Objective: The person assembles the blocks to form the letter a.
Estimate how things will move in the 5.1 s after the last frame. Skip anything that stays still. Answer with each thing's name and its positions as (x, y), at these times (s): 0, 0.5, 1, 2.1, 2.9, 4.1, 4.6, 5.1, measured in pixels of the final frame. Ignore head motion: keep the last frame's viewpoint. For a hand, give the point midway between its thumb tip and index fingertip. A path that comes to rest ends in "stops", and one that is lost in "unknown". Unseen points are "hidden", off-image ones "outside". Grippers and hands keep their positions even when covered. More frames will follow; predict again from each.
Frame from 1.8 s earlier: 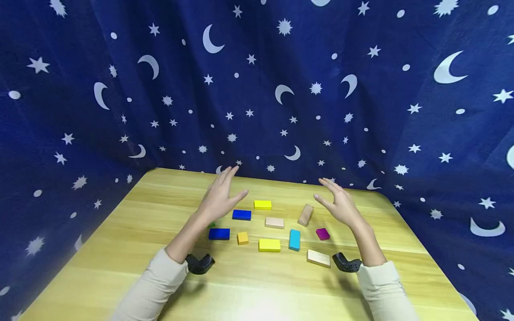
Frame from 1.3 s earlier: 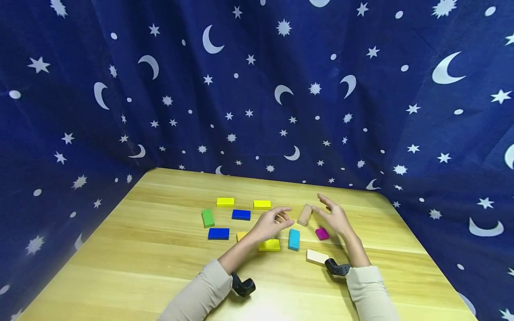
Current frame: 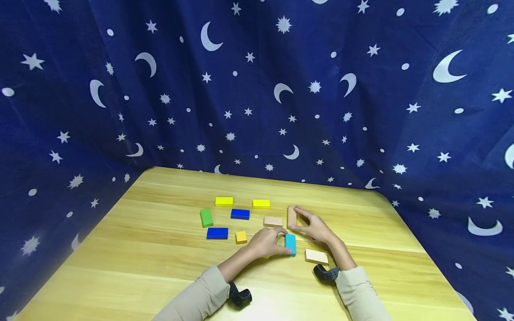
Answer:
small magenta block: (318, 234) (315, 233) (306, 234) (292, 233) stops
right hand: (299, 219) (318, 231) (312, 237) (299, 238) (299, 233) (301, 230) (298, 235) (299, 236)

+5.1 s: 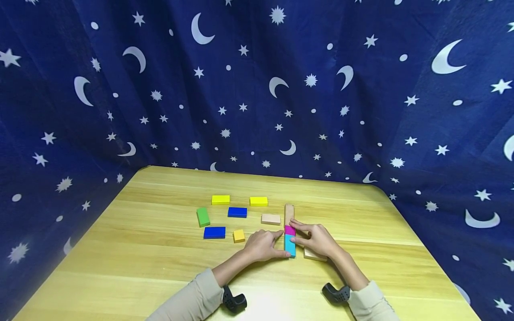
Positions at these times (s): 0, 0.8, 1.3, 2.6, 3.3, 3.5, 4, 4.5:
pale wooden block: (271, 218) (271, 218) (273, 221) (274, 231) stops
left hand: (293, 246) (277, 216) (276, 223) (278, 234) stops

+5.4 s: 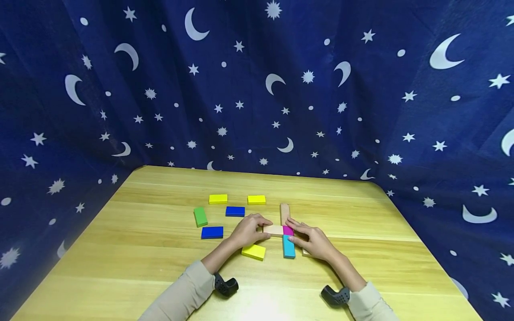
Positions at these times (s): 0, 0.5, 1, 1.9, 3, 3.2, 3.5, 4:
dark blue rectangular block: (235, 211) (235, 211) (235, 211) (235, 211) (235, 211) (243, 216) (248, 225) (252, 230)
left hand: (277, 232) (277, 232) (276, 231) (276, 232) (240, 213) (246, 220) (252, 230) (256, 233)

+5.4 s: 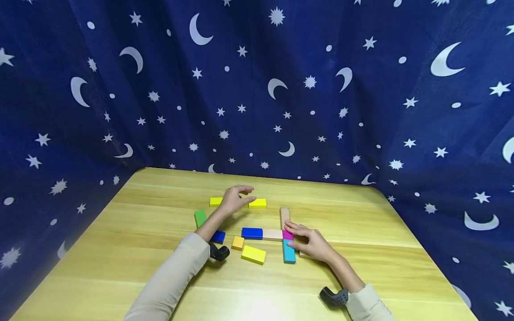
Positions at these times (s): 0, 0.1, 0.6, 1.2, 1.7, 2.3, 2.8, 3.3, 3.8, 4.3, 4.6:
yellow rectangular block: (258, 203) (258, 203) (257, 203) (269, 210) stops
yellow rectangular block: (217, 202) (217, 202) (217, 202) (217, 202) (217, 202) (217, 202) (217, 202) (219, 201) (239, 203) (252, 210) (254, 211)
left hand: (259, 195) (260, 198) (260, 204) (272, 212) (274, 213) (262, 203) (231, 195) (221, 203) (241, 206) (255, 212) (257, 213)

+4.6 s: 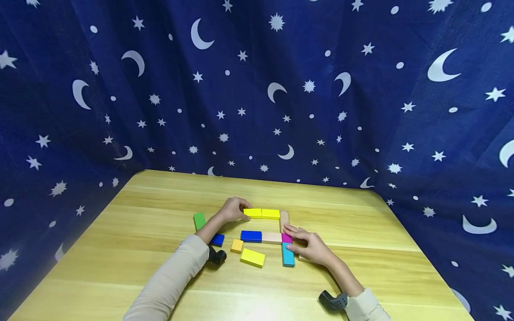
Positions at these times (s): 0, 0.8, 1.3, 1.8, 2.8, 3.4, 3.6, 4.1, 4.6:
yellow rectangular block: (253, 258) (253, 258) (253, 258) (253, 258) (253, 257) (264, 271) (272, 274) (280, 272) (281, 270)
small orange block: (237, 246) (237, 246) (237, 246) (238, 245) (237, 251) (246, 267) (253, 272) (262, 271) (262, 269)
left hand: (256, 216) (253, 211) (252, 241) (247, 249) (251, 257) (263, 276) (269, 281) (278, 280) (279, 276)

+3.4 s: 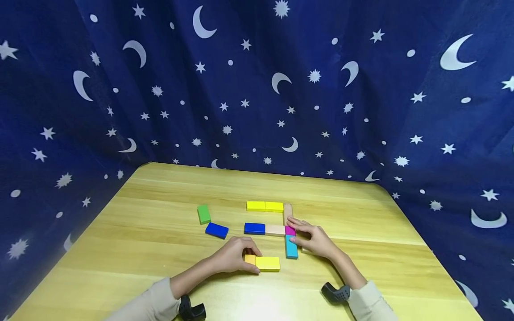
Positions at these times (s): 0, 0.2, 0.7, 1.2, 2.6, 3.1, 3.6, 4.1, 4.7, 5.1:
yellow rectangular block: (267, 264) (275, 267) (283, 265) stops
small orange block: (250, 259) (257, 264) (265, 263) stops
green rectangular block: (204, 214) (204, 214) (204, 214) (204, 214) (204, 214) (204, 214) (204, 214) (204, 213) (210, 209) (236, 232)
left hand: (266, 269) (273, 274) (281, 272) (282, 269) (274, 270) (265, 254) (213, 208) (207, 214) (214, 211) (241, 234)

